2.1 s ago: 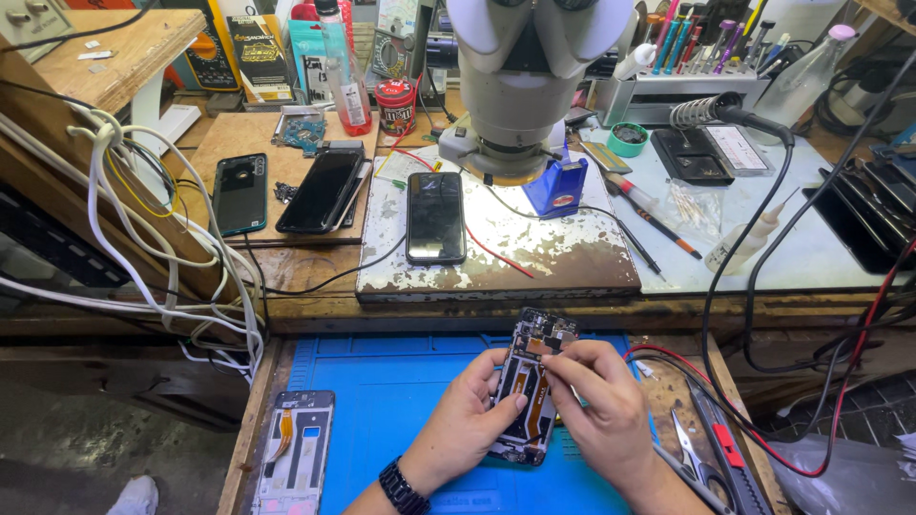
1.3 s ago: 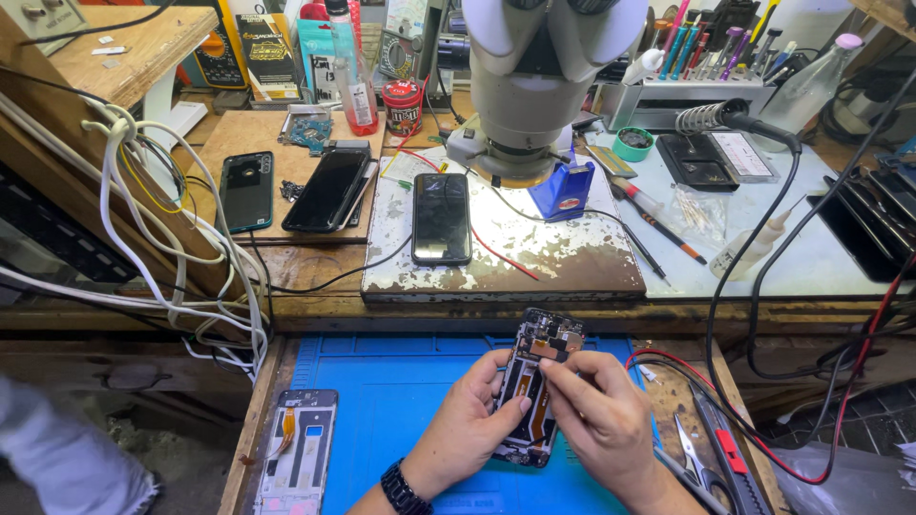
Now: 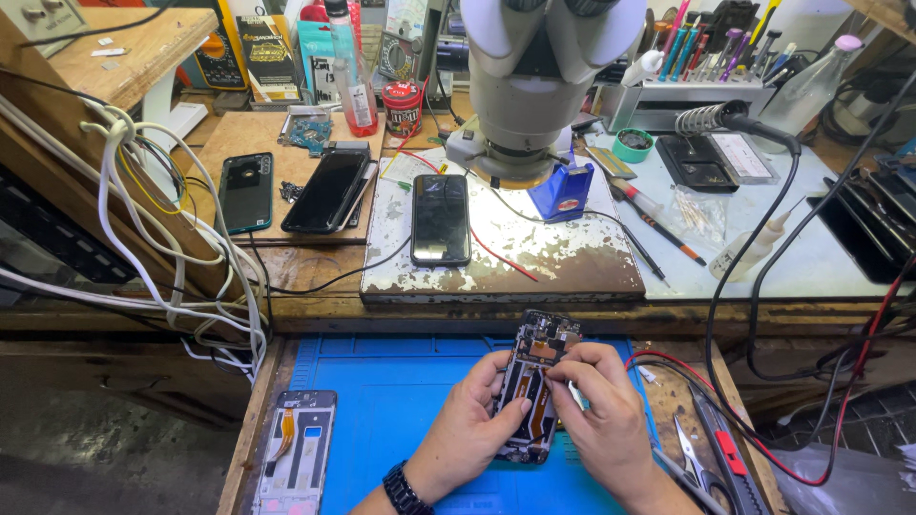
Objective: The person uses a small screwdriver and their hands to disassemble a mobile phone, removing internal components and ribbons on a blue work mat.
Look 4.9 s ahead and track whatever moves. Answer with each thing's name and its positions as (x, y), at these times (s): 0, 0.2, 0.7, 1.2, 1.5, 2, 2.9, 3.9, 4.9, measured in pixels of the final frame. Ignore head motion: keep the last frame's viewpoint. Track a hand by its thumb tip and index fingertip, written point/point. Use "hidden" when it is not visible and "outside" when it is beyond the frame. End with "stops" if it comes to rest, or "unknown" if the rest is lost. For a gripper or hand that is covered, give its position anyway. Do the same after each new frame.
small screwdriver: hidden hidden hidden (569, 417) (569, 417) (573, 411) (579, 401) stops
left hand: (529, 402)/(533, 360) (524, 398)/(526, 355) (518, 394)/(517, 352) (522, 399)/(526, 354) (524, 403)/(529, 354) (522, 402)/(531, 356) (527, 421)/(538, 360) (530, 403)/(535, 357) (533, 405)/(537, 364)
right hand: (553, 384)/(556, 370) (552, 386)/(554, 373) (544, 403)/(543, 381) (538, 401)/(535, 368) (537, 402)/(538, 380) (545, 395)/(541, 382) (546, 385)/(539, 379) (543, 388)/(542, 380) (549, 384)/(547, 376)

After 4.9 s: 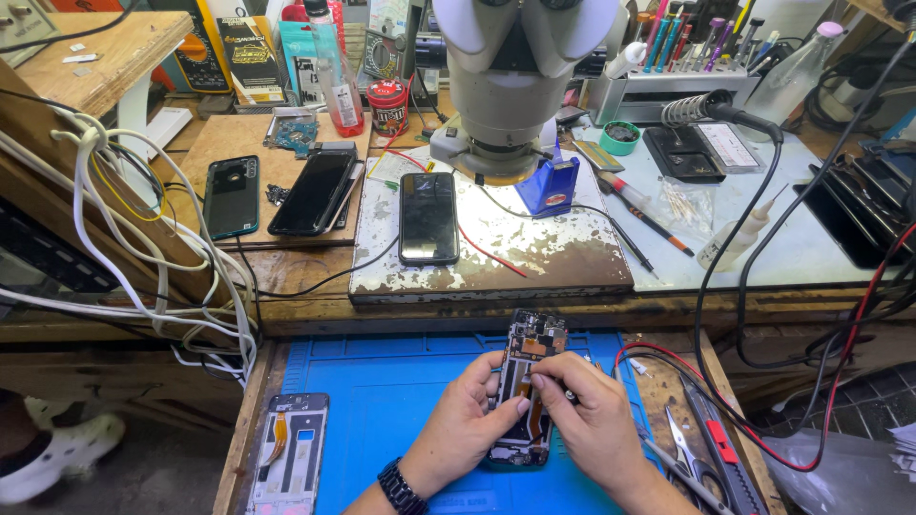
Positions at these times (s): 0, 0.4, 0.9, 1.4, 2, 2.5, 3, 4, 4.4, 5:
opened phone chassis with orange ribbon cables: (527, 389) (529, 388) (527, 386) (524, 378) (524, 381) (511, 396) (507, 400) (475, 379) (439, 398) (465, 439)
black phone motherboard with copper patches: (538, 336) (540, 336) (538, 333) (529, 326) (533, 331) (521, 349) (516, 352) (551, 329) stops
small screwdriver: (570, 396) (569, 395) (577, 394) (601, 378) (583, 376) (576, 385) (577, 396) (610, 380) stops
left hand: (524, 401)/(528, 360) (522, 400)/(528, 358) (525, 405)/(526, 356) (519, 399)/(517, 351) (520, 403)/(518, 354) (518, 397)/(508, 345) (510, 393)/(502, 342) (479, 371)/(475, 324) (448, 390)/(455, 342) (471, 437)/(492, 404)
right hand: (539, 380)/(537, 372) (537, 380)/(536, 372) (545, 376)/(542, 362) (565, 359)/(563, 345) (550, 371)/(571, 309) (540, 382)/(556, 324) (536, 384)/(552, 327) (564, 367)/(586, 322) (569, 361)/(588, 319) (563, 366)/(581, 321)

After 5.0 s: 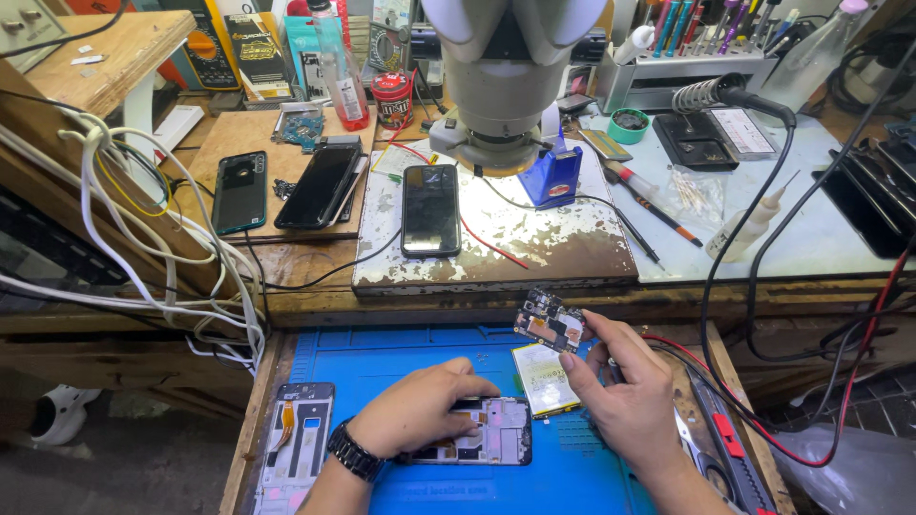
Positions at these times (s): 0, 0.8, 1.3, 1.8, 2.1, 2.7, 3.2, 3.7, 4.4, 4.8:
opened phone chassis with orange ribbon cables: (465, 431) (455, 411) (454, 404) (455, 405) (456, 406) (445, 406) stops
black phone motherboard with copper patches: (551, 322) (545, 324) (542, 328) (537, 333) (534, 335) (522, 345) (514, 350) (512, 355) stops
small screwdriver: (613, 370) (608, 370) (604, 372) (600, 374) (598, 376) (588, 381) (572, 383) (573, 379) (570, 381) (564, 382)
left hand: (472, 429)/(494, 397) (464, 407)/(470, 365) (462, 403)/(464, 357) (462, 404)/(468, 367) (463, 404)/(466, 374) (462, 351)/(463, 336) (497, 371)/(491, 335) (500, 389)/(494, 324) (497, 384)/(492, 327) (496, 390)/(488, 334)
right hand: (564, 359)/(583, 313) (562, 363)/(580, 318) (559, 364)/(578, 318) (553, 368)/(571, 321) (553, 368)/(570, 323) (542, 378)/(556, 331) (536, 385)/(542, 327) (537, 380)/(537, 333) (536, 387)/(536, 331) (530, 392)/(532, 329)

